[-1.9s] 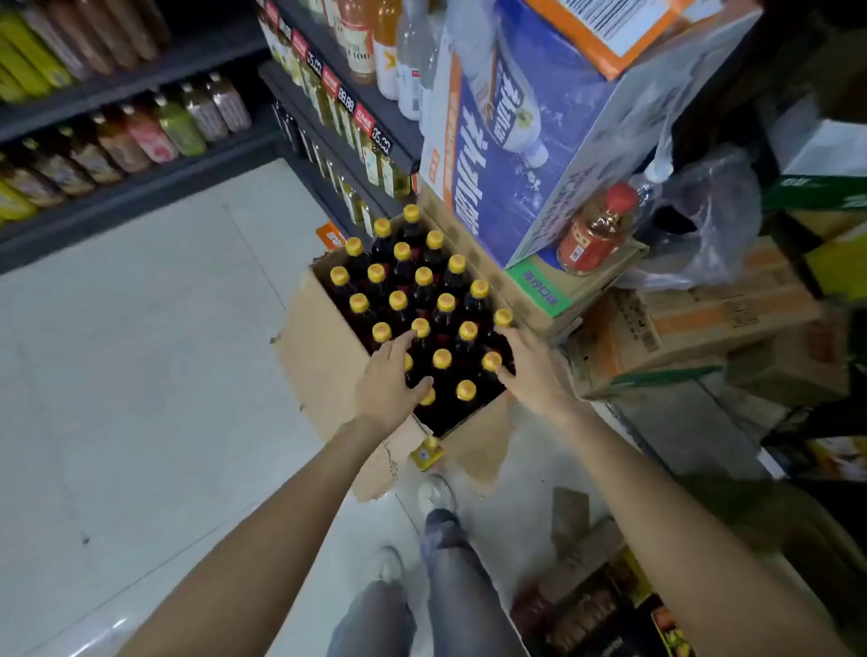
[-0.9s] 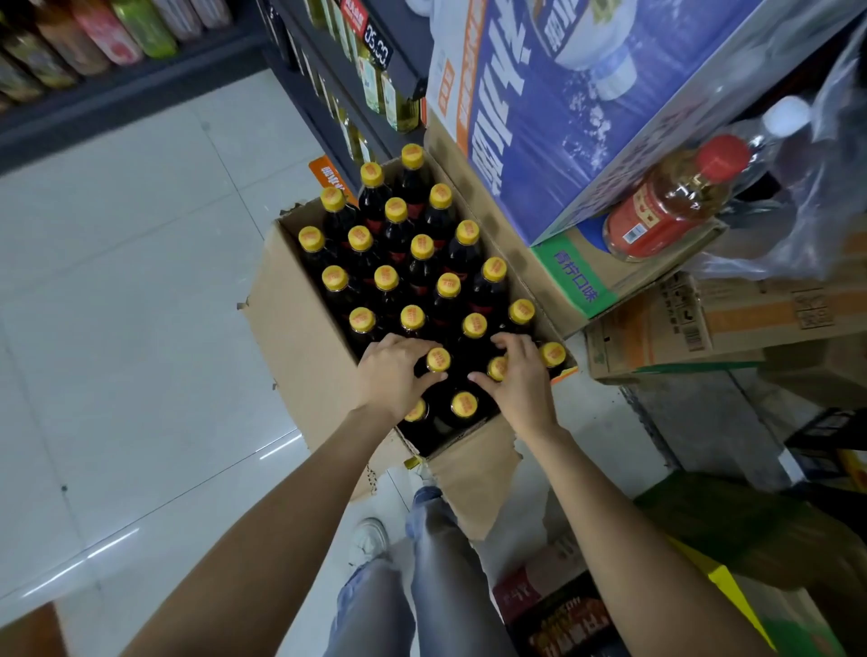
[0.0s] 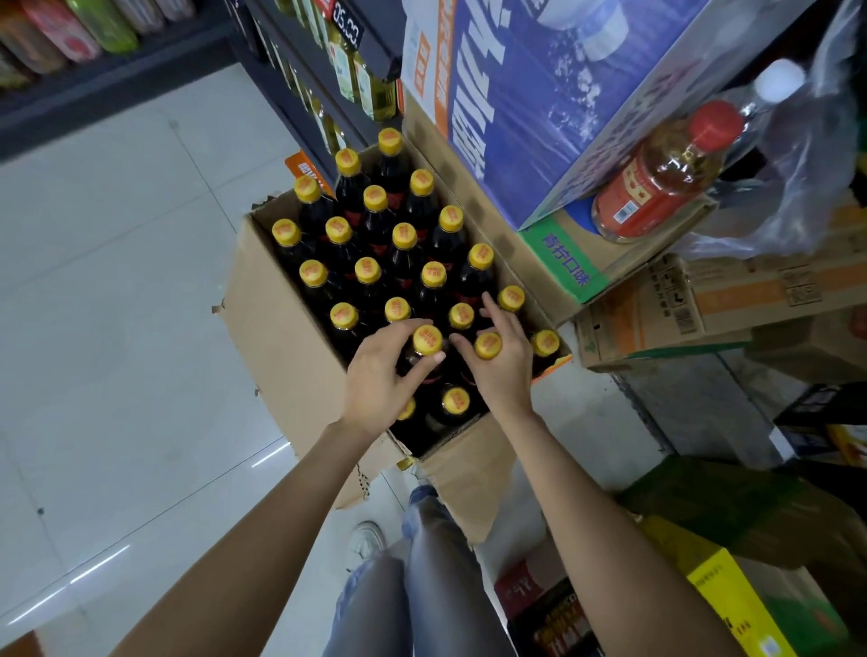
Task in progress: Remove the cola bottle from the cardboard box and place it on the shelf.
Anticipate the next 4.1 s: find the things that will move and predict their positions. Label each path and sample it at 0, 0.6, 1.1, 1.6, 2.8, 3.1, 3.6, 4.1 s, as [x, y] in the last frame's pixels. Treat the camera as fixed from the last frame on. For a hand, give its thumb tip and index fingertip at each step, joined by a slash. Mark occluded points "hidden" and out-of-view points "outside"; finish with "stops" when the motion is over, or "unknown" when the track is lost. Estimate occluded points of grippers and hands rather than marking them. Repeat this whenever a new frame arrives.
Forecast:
cola bottle with yellow cap: [425, 356] [432, 362] [426, 332] [356, 309] hidden hidden hidden hidden
cola bottle with yellow cap: [459, 326] [456, 317] [487, 291] [462, 243] hidden hidden hidden hidden
cola bottle with yellow cap: [485, 355] [481, 349] [535, 350] [565, 304] hidden hidden hidden hidden
left hand: [440, 348]/[430, 322] [446, 354]/[435, 328] [458, 289]/[445, 286] [457, 216]/[432, 133] unknown
right hand: [453, 336]/[481, 297] [455, 317]/[469, 295] [510, 287]/[543, 238] [457, 195]/[479, 61] unknown

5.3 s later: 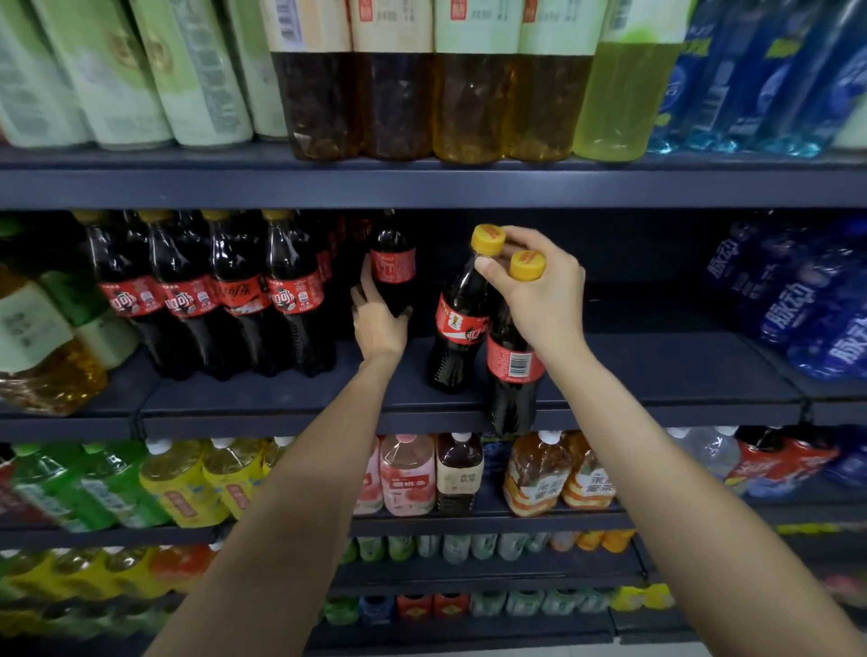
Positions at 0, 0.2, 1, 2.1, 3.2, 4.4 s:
cola bottle with yellow cap: [463, 314] [458, 317] [374, 308] [385, 302] [367, 286] [377, 282]
cola bottle with yellow cap: [515, 352] [511, 355] [516, 320] [460, 273] [427, 246] [437, 248]
left hand: [407, 312]/[364, 256] [411, 305]/[360, 273] [406, 341]/[345, 289] [407, 338]/[351, 302] [388, 319]/[331, 289] [452, 376]/[451, 357]
right hand: [477, 259]/[489, 229] [467, 261]/[479, 234] [502, 238]/[530, 249] [439, 318]/[476, 296] [388, 312]/[406, 277] [475, 374]/[478, 361]

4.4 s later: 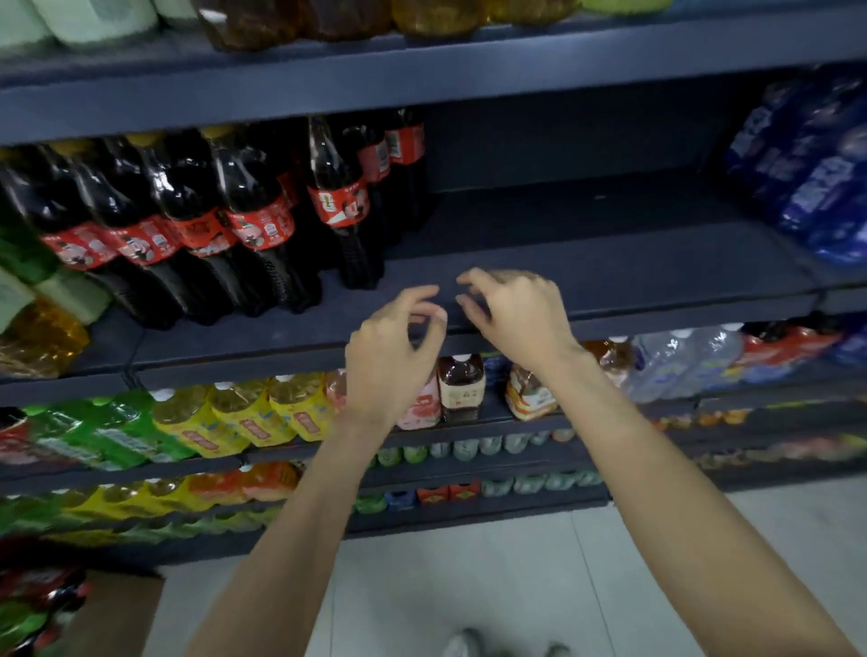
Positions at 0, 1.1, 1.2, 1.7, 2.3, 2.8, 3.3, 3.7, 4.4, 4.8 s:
left hand: [438, 305]/[436, 283] outside outside unknown
right hand: [465, 297]/[468, 283] outside outside unknown

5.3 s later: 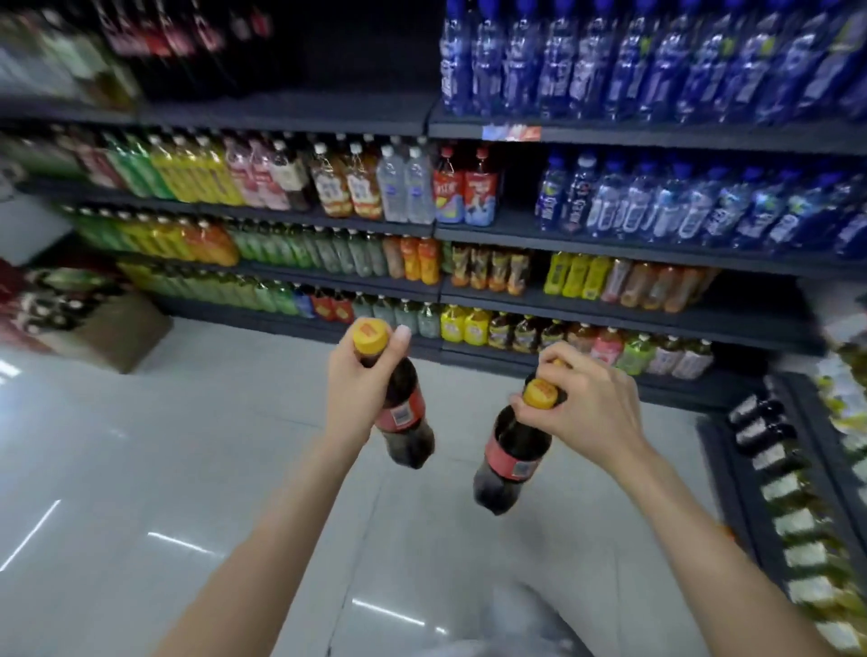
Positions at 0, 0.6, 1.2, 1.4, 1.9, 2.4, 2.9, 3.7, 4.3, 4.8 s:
cola bottle with yellow cap: [398, 401] [284, 93] [256, 43] stops
cola bottle with yellow cap: [515, 450] [351, 111] [254, 42] [243, 41] [230, 43] [209, 42] [247, 28] [262, 32] [290, 34] [293, 31]
cola bottle with yellow cap: hidden hidden hidden hidden hidden [232, 52] [205, 47] [234, 54] [237, 55] [240, 58]
left hand: [407, 328]/[396, 347] [274, 64]/[265, 52] [258, 8]/[248, 3] [262, 9]/[254, 10] [237, 28]/[226, 8] [261, 83]/[260, 61] [224, 54]/[208, 37] [252, 60]/[234, 46] stops
right hand: [514, 394]/[543, 396] [345, 88]/[363, 93] [262, 16]/[284, 23] [253, 16]/[274, 22] [242, 25]/[261, 29] [229, 38]/[246, 40] [257, 3]/[276, 7] [268, 56]/[291, 18] [301, 69]/[322, 39] [312, 73]/[306, 51]

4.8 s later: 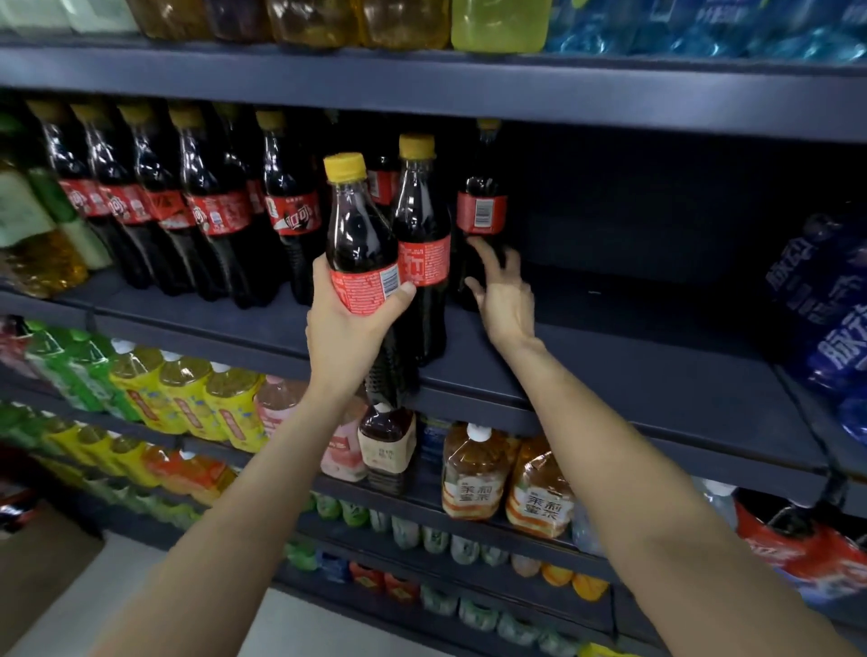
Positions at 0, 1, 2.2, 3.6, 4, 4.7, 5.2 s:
cola bottle with yellow cap: [421, 255] [439, 240] [467, 201] stops
cola bottle with yellow cap: [482, 214] [493, 198] stops
cola bottle with yellow cap: [366, 282] [327, 262] [425, 214] hidden hidden hidden hidden
left hand: [410, 284]/[358, 253] [368, 271]/[317, 242] [436, 232]/[401, 189] outside unknown
right hand: [475, 276]/[472, 236] [419, 294]/[475, 229] [417, 269]/[458, 210] unknown

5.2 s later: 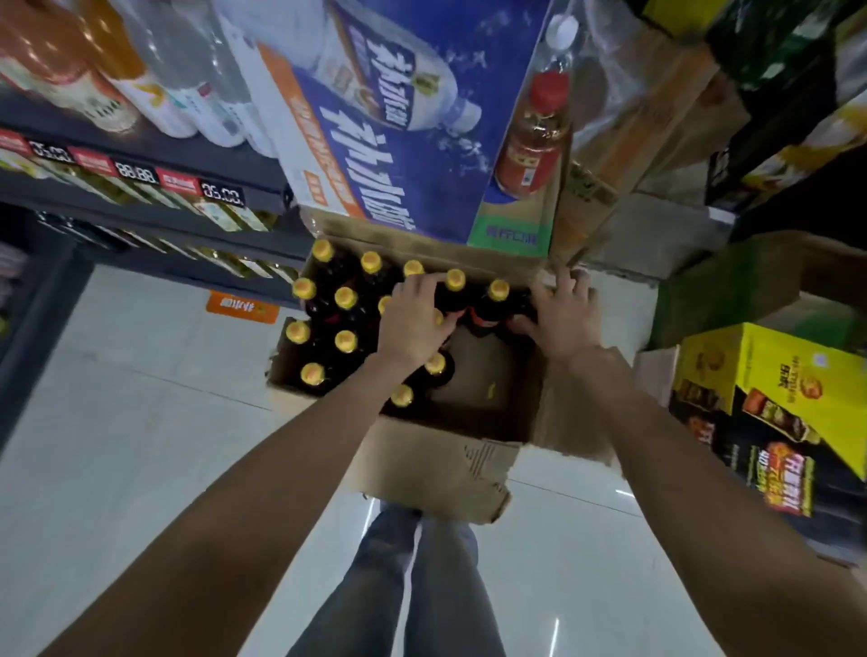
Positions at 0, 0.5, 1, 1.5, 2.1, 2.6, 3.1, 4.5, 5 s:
cola bottle with yellow cap: [452, 291] [456, 293] [444, 296] [238, 449] outside hidden hidden hidden hidden
cola bottle with yellow cap: [489, 307] [487, 311] [504, 306] [398, 390] outside outside hidden hidden hidden
cola bottle with yellow cap: [526, 309] [512, 332] [523, 354] [505, 427] outside outside hidden hidden hidden
left hand: [455, 311]/[441, 275] [456, 296]/[455, 264] [468, 285]/[450, 260] [127, 359]/[171, 361] outside unknown
right hand: [518, 314]/[532, 270] [495, 321]/[496, 293] [512, 312]/[540, 292] [399, 365]/[410, 284] outside unknown

